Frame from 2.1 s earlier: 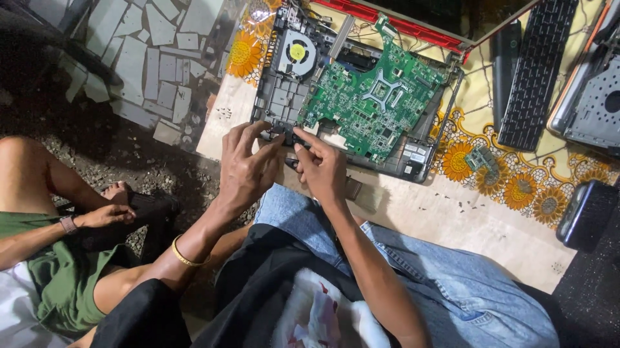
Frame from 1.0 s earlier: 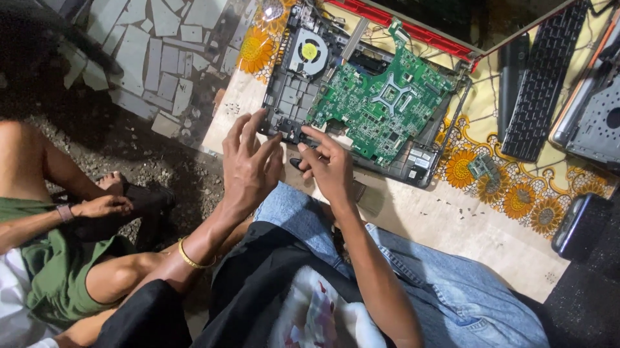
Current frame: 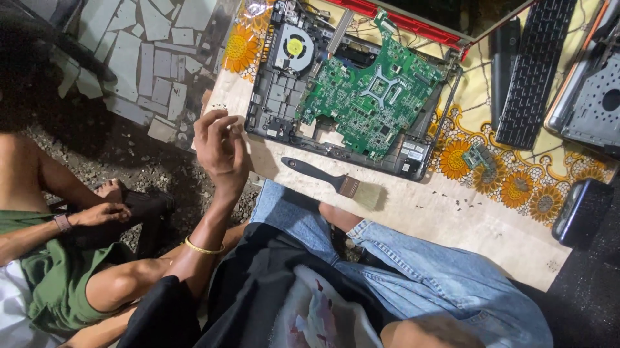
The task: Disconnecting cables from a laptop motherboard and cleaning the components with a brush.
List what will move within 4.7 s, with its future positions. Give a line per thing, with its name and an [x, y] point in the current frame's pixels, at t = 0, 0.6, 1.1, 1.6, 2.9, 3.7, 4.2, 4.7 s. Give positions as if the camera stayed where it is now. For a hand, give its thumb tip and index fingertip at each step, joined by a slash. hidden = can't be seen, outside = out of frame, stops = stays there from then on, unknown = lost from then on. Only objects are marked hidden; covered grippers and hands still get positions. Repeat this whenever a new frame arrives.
green laptop motherboard: [373, 98] [373, 98] [373, 98] [373, 98] [373, 98] [377, 95] [382, 92] [395, 119]
left hand: [231, 126]/[236, 117] [237, 121]/[240, 115] [238, 124]/[241, 117] [228, 130]/[226, 112] [307, 108]/[300, 84] [321, 91]/[319, 77] [317, 89]/[319, 75] [330, 123]/[334, 99]
right hand: [341, 214]/[346, 213] [363, 314]/[368, 314] unknown

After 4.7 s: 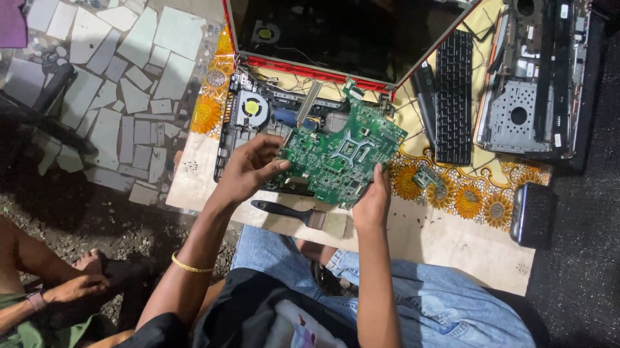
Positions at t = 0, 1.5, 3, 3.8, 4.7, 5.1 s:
green laptop motherboard: [342, 155] [395, 218] [364, 181] [340, 160] [332, 166] [329, 165]
black-handled paintbrush: [302, 216] [302, 216] [306, 221] [228, 206] [377, 178] [379, 155]
blue-handled screwdriver: [298, 120] [354, 192] [394, 124] stops
left hand: [287, 165]/[287, 146] [345, 210]/[339, 196] [279, 227]/[281, 220] [187, 199]/[191, 181] [352, 200]/[359, 198] [350, 186]/[360, 177]
right hand: [381, 154]/[387, 151] [379, 190]/[375, 178] [391, 181]/[380, 170] [385, 179]/[370, 161] [391, 165]/[369, 171] [387, 177]/[370, 159]

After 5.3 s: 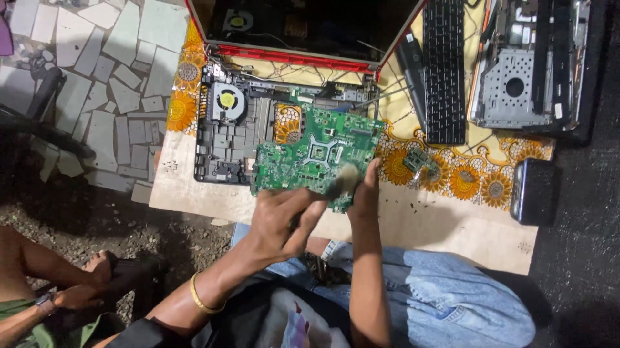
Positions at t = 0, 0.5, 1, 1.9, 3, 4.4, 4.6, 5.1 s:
green laptop motherboard: [317, 158] [317, 164] [319, 159] [324, 155] [335, 151] [329, 165] [327, 168] [318, 171]
black-handled paintbrush: [324, 196] [303, 182] [314, 197] [322, 220] [267, 188] [249, 217] [235, 192] [227, 169]
left hand: [319, 203]/[327, 202] [295, 199]/[297, 204] [296, 219]/[294, 227] [315, 222]/[310, 237] [279, 214]/[280, 217] [258, 224]/[253, 227] [225, 219]/[241, 215] [235, 200]/[237, 203]
right hand: [373, 155]/[367, 150] [352, 164]/[368, 149] [354, 188]/[374, 157] [383, 154]/[376, 157] [382, 159]/[387, 158] [383, 170]/[367, 155] [374, 160]/[376, 151] [367, 176]/[371, 156]

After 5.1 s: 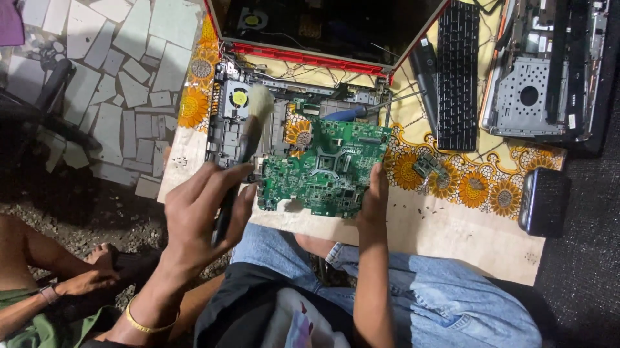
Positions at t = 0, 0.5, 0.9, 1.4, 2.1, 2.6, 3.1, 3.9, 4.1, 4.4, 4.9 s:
green laptop motherboard: [325, 168] [334, 180] [337, 178] [338, 175] [344, 169] [335, 169] [338, 170] [330, 170] [330, 172] [324, 169] [318, 172]
black-handled paintbrush: [242, 159] [205, 149] [213, 176] [210, 244] [200, 218] [259, 182] [281, 155] [368, 207] [357, 192] [344, 187] [348, 184]
left hand: [248, 190]/[248, 194] [172, 174]/[183, 158] [160, 179]/[190, 191] [169, 204]/[195, 234] [143, 198]/[172, 214] [242, 209]/[252, 181] [281, 194]/[294, 162] [358, 243]/[373, 224] [348, 214]/[363, 210] [339, 211]/[351, 206] [341, 211]/[363, 202]
right hand: [375, 175]/[379, 156] [377, 164]/[368, 151] [380, 168]/[372, 153] [385, 159]/[378, 149] [387, 160]/[370, 150] [375, 168]/[377, 154] [381, 171]/[371, 160] [378, 177]/[382, 160] [394, 183]/[373, 161] [372, 181]/[376, 163] [375, 184]/[371, 163]

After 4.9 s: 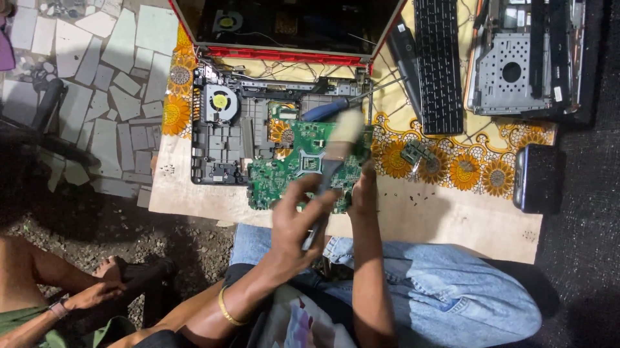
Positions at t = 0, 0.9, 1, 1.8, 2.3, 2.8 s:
green laptop motherboard: [308, 167] [324, 154] stops
black-handled paintbrush: [327, 176] [310, 187] [309, 184] [332, 219] [270, 204] [260, 201]
left hand: [323, 203]/[343, 193] [307, 204]/[310, 214] [307, 202]/[310, 208] [333, 248]/[326, 249] [286, 241]/[286, 238] [269, 227]/[275, 223]
right hand: [366, 174]/[362, 154] [388, 148]/[379, 147] [388, 144]/[377, 146] [383, 163]/[374, 150] [384, 163]/[381, 155] [382, 161]/[376, 155]

